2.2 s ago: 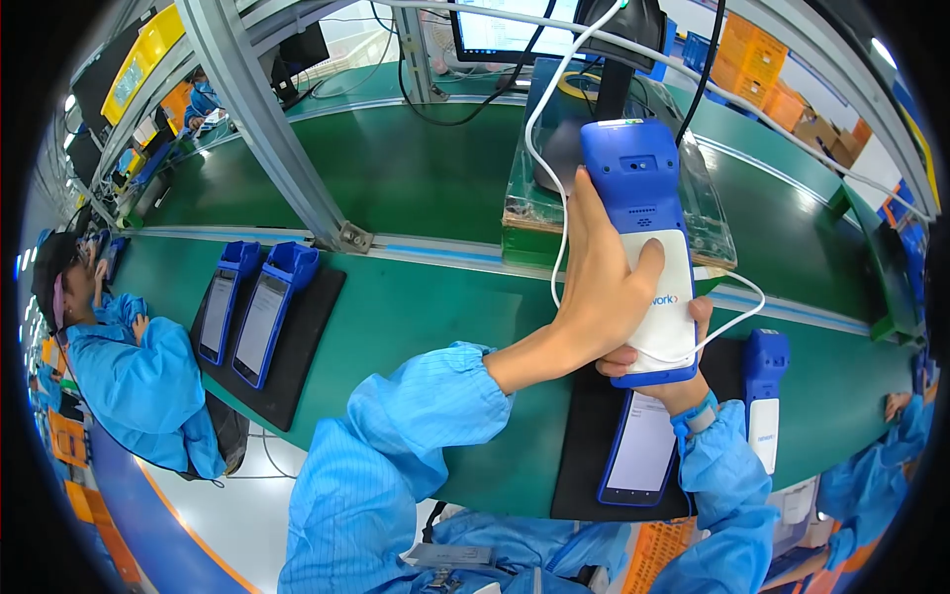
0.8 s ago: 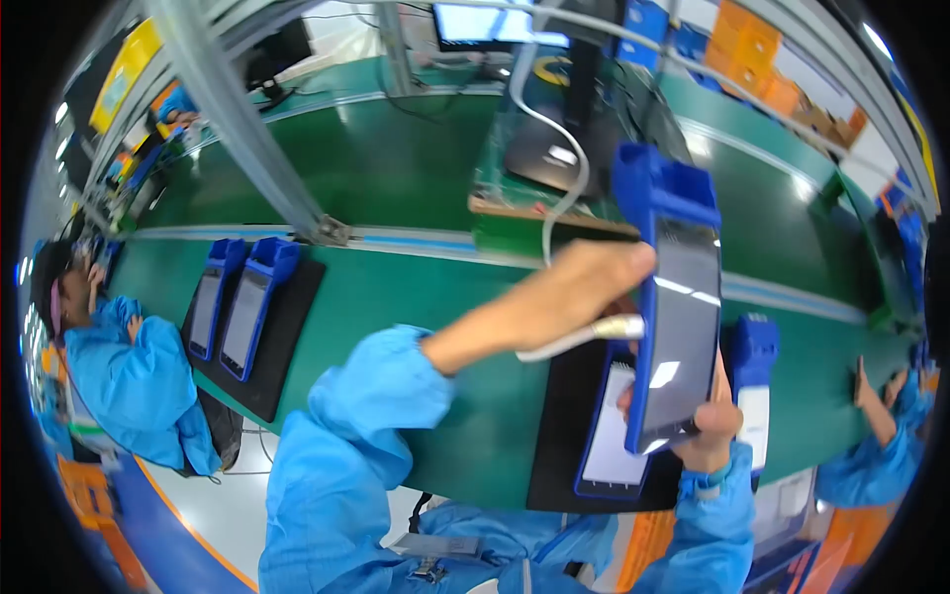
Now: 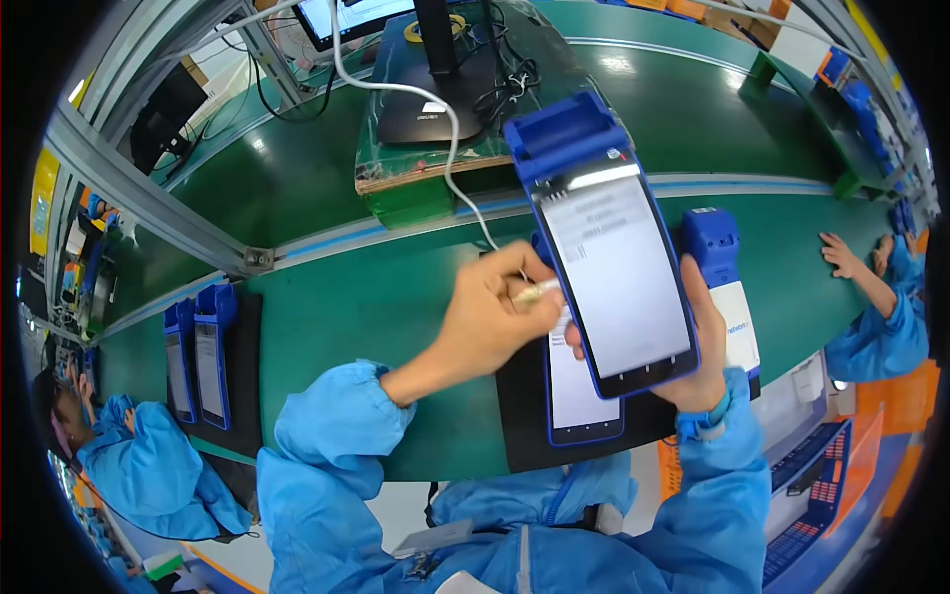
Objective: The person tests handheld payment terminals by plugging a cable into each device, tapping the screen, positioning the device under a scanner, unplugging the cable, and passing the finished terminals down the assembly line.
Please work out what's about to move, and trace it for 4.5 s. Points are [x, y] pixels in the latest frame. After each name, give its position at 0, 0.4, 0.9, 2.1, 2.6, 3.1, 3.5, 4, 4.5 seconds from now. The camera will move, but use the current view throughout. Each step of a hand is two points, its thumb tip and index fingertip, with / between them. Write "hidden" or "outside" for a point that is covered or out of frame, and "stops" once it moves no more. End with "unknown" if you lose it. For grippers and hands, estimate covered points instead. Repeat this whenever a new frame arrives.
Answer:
blue and white payment terminal: [606, 252] [704, 289] [662, 287] [669, 312] stops
blue and white payment terminal: [579, 379] [579, 379] [579, 379] [508, 202] [496, 183] [510, 172] [521, 171] [529, 182] [592, 306]
white cable: [472, 208] [486, 237] [476, 252] [317, 245] [302, 209] [322, 212] [327, 212] [333, 211] [414, 221]
left hand: [561, 297]/[555, 288] [524, 334]/[508, 341] [519, 360]/[527, 367] [443, 283]/[451, 309] [403, 262]/[404, 283] [426, 273]/[419, 293] [444, 289]/[423, 290] [447, 291]/[427, 292] [525, 350]/[509, 369]
right hand: [681, 255]/[593, 252] [744, 342]/[678, 297] [638, 358]/[650, 314] [609, 281]/[513, 237] [578, 249]/[465, 234] [581, 252]/[457, 232] [588, 252]/[459, 229] [588, 254]/[463, 232] [540, 419]/[593, 320]

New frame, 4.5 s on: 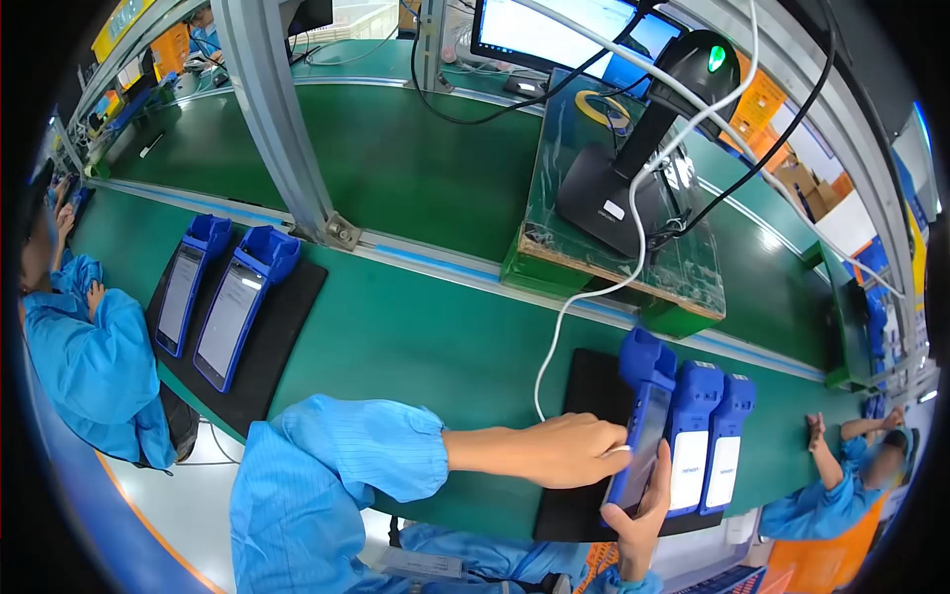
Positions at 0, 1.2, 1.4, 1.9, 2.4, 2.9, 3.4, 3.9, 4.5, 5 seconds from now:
blue and white payment terminal: [690, 441] [690, 441] [690, 441] [765, 431] [784, 429] [784, 429] [784, 429] [784, 429] [784, 429] hidden
blue and white payment terminal: [641, 423] [648, 442] [625, 428] [709, 422] [763, 429] [763, 429] [763, 429] [763, 429] [763, 429] hidden
blue and white payment terminal: [727, 444] [727, 444] [727, 444] [799, 431] [808, 435] [808, 435] [808, 435] [808, 435] [808, 435] hidden
blue and white payment terminal: [240, 307] [240, 307] [240, 307] [240, 307] [240, 307] [240, 307] [553, 413] [675, 441] [702, 417] [727, 413]
blue and white payment terminal: [187, 285] [187, 285] [187, 285] [187, 285] [187, 285] [187, 285] [424, 382] [586, 447] stops
white cable: [567, 307] [578, 331] [600, 296] [644, 338] [658, 313] [498, 383] [548, 346] [612, 280] [632, 297] [616, 298]
black mat: [623, 453] [623, 453] [622, 454] [715, 447] [753, 443] stops
black mat: [235, 327] [235, 327] [235, 327] [235, 327] [235, 327] [232, 313] [481, 425] [574, 452] stops
left hand: [629, 455]/[598, 462] [570, 459]/[553, 426] [558, 478]/[567, 414] [684, 493]/[692, 444] [757, 426]/[730, 449] [602, 583]/[581, 565] [573, 488]/[585, 454] [679, 406]/[671, 398] [688, 452]/[690, 443] [664, 467]/[674, 451]
right hand: [615, 507]/[658, 440] [675, 489]/[667, 443] [631, 491]/[654, 457] [723, 477]/[743, 453] [600, 469]/[553, 492] [247, 349]/[265, 369] [618, 453]/[634, 477] [687, 449]/[675, 426] [749, 407]/[701, 398] [752, 453]/[733, 399]

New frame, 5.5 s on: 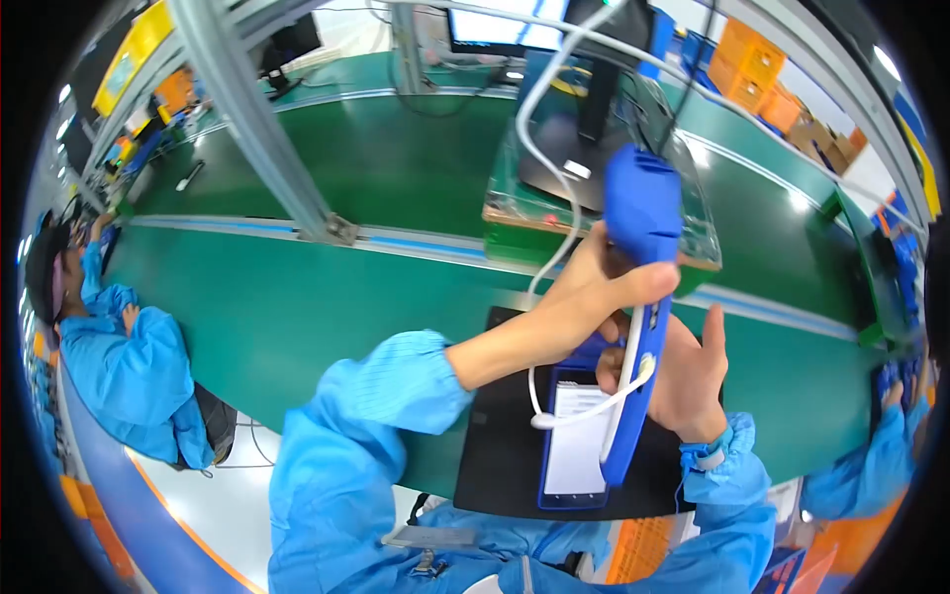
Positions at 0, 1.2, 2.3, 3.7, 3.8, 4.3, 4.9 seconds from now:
blue and white payment terminal: [638, 304] [618, 244] [617, 241] [623, 236] [624, 235] [620, 229] [683, 290]
white cable: [564, 245] [539, 206] [540, 203] [541, 207] [541, 207] [536, 226] [597, 226]
left hand: [663, 272]/[649, 239] [639, 237]/[554, 162] [636, 237]/[560, 156] [636, 241]/[564, 157] [639, 242]/[567, 158] [667, 252]/[606, 178] [653, 232]/[669, 268]
right hand: [727, 294]/[617, 300] [691, 276]/[604, 283] [686, 276]/[604, 284] [694, 283]/[609, 294] [697, 285]/[611, 297] [624, 350]/[614, 278] [669, 408]/[660, 307]

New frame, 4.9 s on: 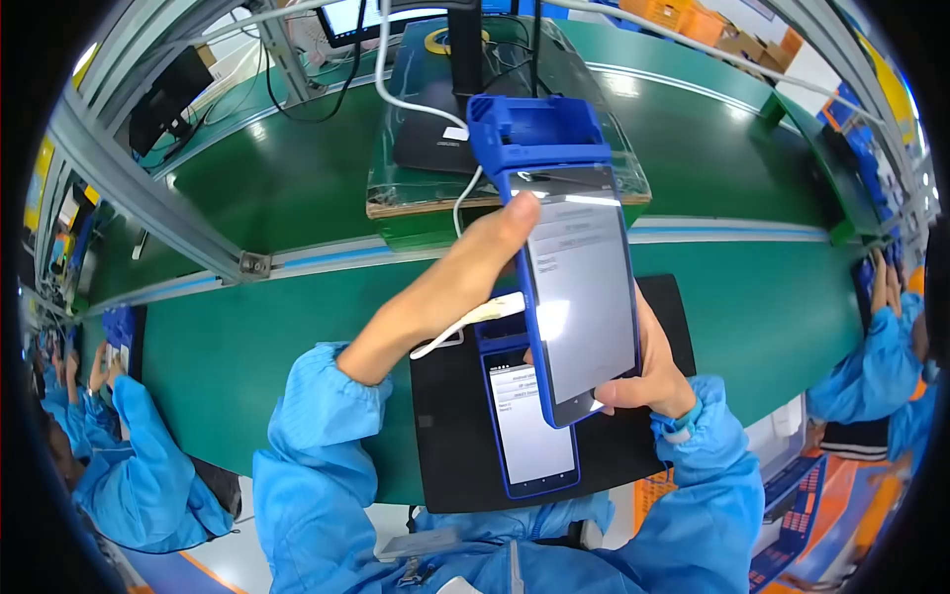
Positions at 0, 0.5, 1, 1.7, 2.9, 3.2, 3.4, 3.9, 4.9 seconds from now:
blue and white payment terminal: [564, 264] [580, 262] [658, 322] [650, 339] stops
blue and white payment terminal: [527, 408] [527, 408] [527, 408] [524, 384] [495, 227] [519, 217] [518, 218] [550, 280] [567, 325]
white cable: [463, 200] [476, 203] [433, 259] [419, 310] [353, 221] [350, 206] [357, 209] [397, 227] [451, 247]
left hand: [525, 192]/[574, 223] [535, 321]/[535, 311] [466, 378]/[463, 391] [474, 427]/[473, 443] [471, 385]/[471, 362] [465, 362]/[462, 346] [467, 359]/[462, 346] [477, 351]/[481, 379] [503, 349]/[516, 410]
right hand: [601, 394]/[579, 266] [708, 326]/[575, 268] [652, 390]/[660, 323] [516, 461]/[590, 383] [601, 302]/[504, 225] [619, 288]/[521, 219] [624, 289]/[521, 220] [665, 386]/[549, 311] [582, 451]/[581, 332]

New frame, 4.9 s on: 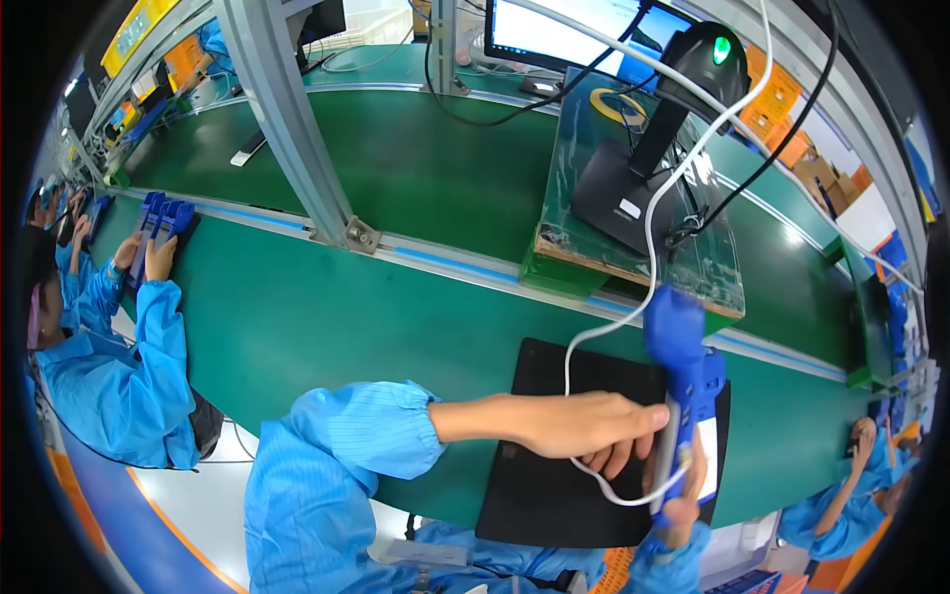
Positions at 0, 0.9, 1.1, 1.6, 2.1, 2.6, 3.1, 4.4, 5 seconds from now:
blue and white payment terminal: [710, 431] [710, 431] [710, 431] [710, 431] [710, 431] [840, 428] hidden hidden hidden
blue and white payment terminal: [675, 401] [647, 422] [651, 420] [664, 417] [660, 426] [828, 431] hidden hidden hidden
white cable: [631, 315] [566, 326] [568, 320] [565, 292] [556, 271] [742, 317] [712, 312] [597, 350] [581, 399]
black mat: [597, 448] [597, 448] [597, 448] [597, 448] [632, 447] [800, 440] hidden hidden hidden
black mat: hidden hidden hidden hidden hidden hidden [138, 288] [138, 288] [237, 354]
left hand: [662, 410]/[629, 459] [617, 435]/[599, 460] [616, 436]/[600, 460] [611, 454]/[591, 466] [532, 483]/[531, 431] [772, 452]/[777, 429] [647, 460]/[646, 450] [676, 541]/[696, 520] outside/[623, 583]
right hand: [671, 499]/[678, 408] [671, 489]/[661, 423] [698, 466]/[655, 422] [709, 465]/[657, 435] [644, 491]/[669, 461] [776, 479]/[791, 467] [757, 447]/[768, 441] [389, 446]/[372, 432] [278, 367]/[289, 380]

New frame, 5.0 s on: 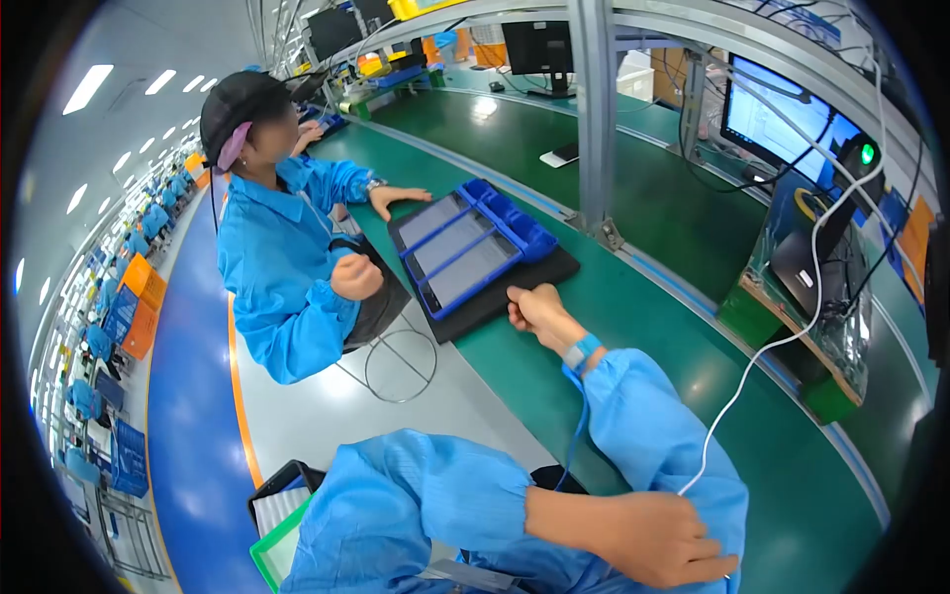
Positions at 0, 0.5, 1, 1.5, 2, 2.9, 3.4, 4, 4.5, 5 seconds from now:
blue and white payment terminal: [484, 269] [743, 465] [779, 496] [825, 454] [816, 402] [822, 328] [835, 295] stops
blue and white payment terminal: [460, 239] [697, 430] [741, 478] stops
blue and white payment terminal: [439, 214] [652, 394] [702, 446] stops
white cable: [757, 353] [750, 245] [743, 261] [732, 248] [744, 285] [785, 304] [788, 275] [787, 283] stops
black mat: [478, 264] [672, 434] [701, 448] stops
left hand: [685, 571]/[712, 560] [734, 327]/[741, 311] [708, 342]/[702, 343] [733, 342]/[735, 337] [775, 434]/[779, 428] [848, 294]/[839, 312] [845, 310]/[806, 242] [841, 322]/[809, 246] stops
right hand: [509, 291]/[512, 305] [764, 490]/[763, 512] [798, 525]/[795, 511] [846, 468]/[827, 452] [847, 435]/[826, 399] [851, 366]/[803, 347] [858, 364]/[809, 328] [857, 370]/[811, 340] [853, 372]/[807, 343] [845, 373]/[806, 343]

